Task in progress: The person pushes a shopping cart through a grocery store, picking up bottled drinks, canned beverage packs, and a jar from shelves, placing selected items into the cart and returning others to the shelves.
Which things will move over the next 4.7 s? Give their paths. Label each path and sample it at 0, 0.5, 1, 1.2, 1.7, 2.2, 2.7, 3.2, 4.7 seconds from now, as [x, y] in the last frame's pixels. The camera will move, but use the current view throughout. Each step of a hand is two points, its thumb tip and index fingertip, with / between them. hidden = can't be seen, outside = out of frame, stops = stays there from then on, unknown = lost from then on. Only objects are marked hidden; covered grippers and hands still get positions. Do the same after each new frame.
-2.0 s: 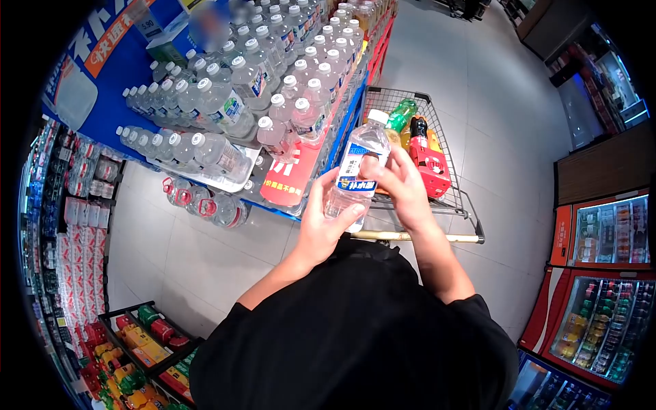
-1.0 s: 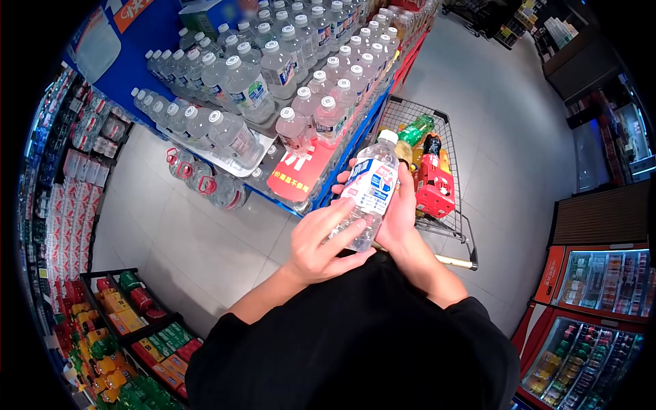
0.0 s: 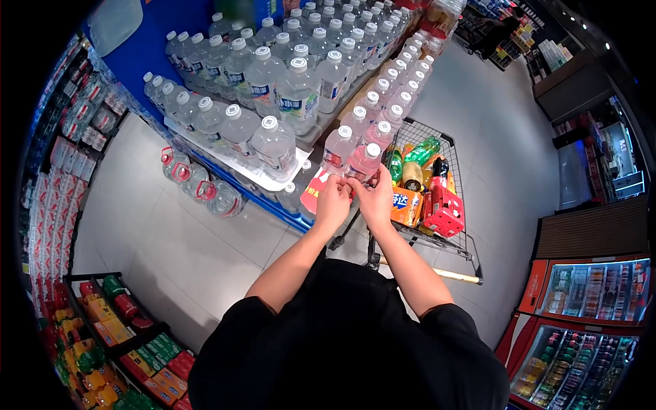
wire shopping cart: [425, 197] [425, 197] [417, 196] [412, 199] [412, 199] [417, 189] [430, 182] [450, 174] [469, 135]
left hand: [349, 185]/[345, 186] [348, 181]/[345, 179] [396, 267]/[399, 256] [387, 265]/[390, 262] [383, 254]/[384, 250] [394, 231]/[392, 227] [421, 214]/[421, 212] [465, 204]/[464, 202] [519, 159]/[517, 160]
right hand: [352, 181]/[376, 163] [353, 177]/[379, 159] [479, 243]/[488, 245] [473, 257]/[478, 267] [473, 262]/[480, 263] [472, 257]/[469, 263] [490, 240]/[488, 247] [512, 217]/[511, 223] [533, 153]/[533, 157]

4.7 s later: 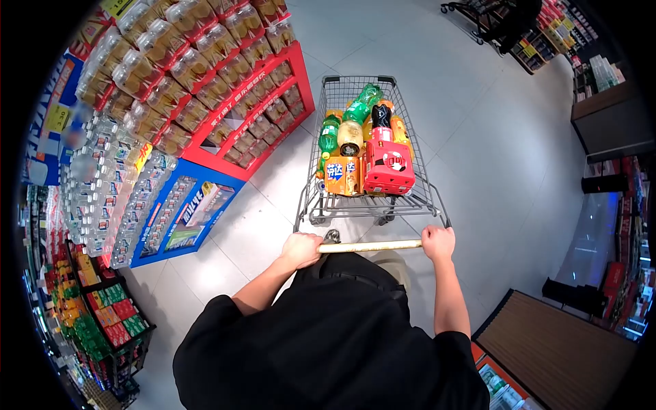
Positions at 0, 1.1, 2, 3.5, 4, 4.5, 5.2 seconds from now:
wire shopping cart: [367, 156] [388, 102] [371, 66] [326, 32] [315, 21] [313, 20] [310, 18]
left hand: [319, 248]/[315, 249] [373, 167]/[373, 169] [358, 106]/[358, 107] [342, 41]/[339, 39] [331, 33]/[330, 32] [329, 31]/[328, 32] [325, 30]/[323, 30]
right hand: [425, 229]/[427, 236] [457, 138]/[461, 148] [436, 78]/[439, 87] [388, 26]/[393, 26] [357, 2]/[359, 5] [348, 26]/[342, 24] [342, 17]/[340, 17]

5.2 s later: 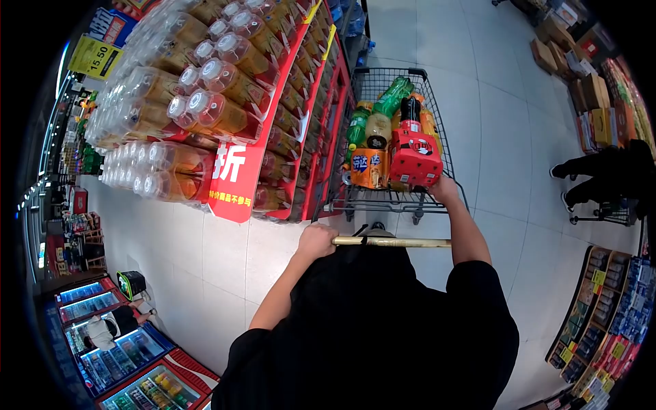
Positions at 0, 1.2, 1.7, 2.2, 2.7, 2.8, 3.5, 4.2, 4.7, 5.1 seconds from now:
wire shopping cart: [394, 149] [391, 146] [391, 146] [391, 146] [391, 146] [391, 146] [391, 146] [391, 146] [402, 148] [409, 148]
amber drink bottle with red and gold label: hidden [385, 242] [275, 252] [259, 269] [225, 250] [218, 234] [201, 149] stops
left hand: [331, 242]/[331, 239] [376, 266]/[380, 216] [248, 255]/[301, 245] [232, 298]/[281, 271] [210, 276]/[249, 253] [224, 266]/[245, 241] [222, 274]/[234, 267] [273, 278]/[285, 272] [356, 238]/[352, 227] [362, 232]/[353, 232]
right hand: [428, 188]/[433, 180] [429, 234]/[415, 200] [289, 264]/[278, 210] [276, 256]/[288, 233] [223, 255]/[238, 229] [214, 242]/[230, 211] [206, 181]/[218, 149] [266, 208]/[278, 180] [455, 215]/[454, 217] [455, 217]/[455, 224]

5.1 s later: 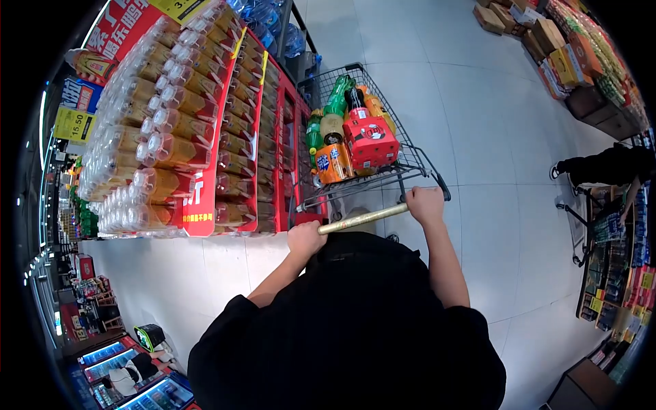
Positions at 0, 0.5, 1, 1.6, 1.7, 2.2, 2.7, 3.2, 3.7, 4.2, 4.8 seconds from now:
wire shopping cart: [354, 141] [348, 123] [341, 86] [355, 52] [359, 47] [372, 27] [367, 14] [368, 5] outside outside outside
left hand: [324, 229]/[316, 231] [320, 217]/[319, 217] [319, 162]/[315, 163] [332, 98]/[329, 99] [340, 91]/[336, 93] [374, 53]/[371, 54] [387, 32]/[380, 37] [394, 17]/[390, 23] [405, 5]/[402, 10] outside outside
right hand: [411, 191]/[415, 199] [409, 175]/[414, 184] [402, 122]/[408, 130] [402, 66]/[409, 74] [406, 59]/[412, 66] [420, 25]/[425, 30] [418, 13]/[424, 18] [415, 4]/[424, 8] outside outside outside

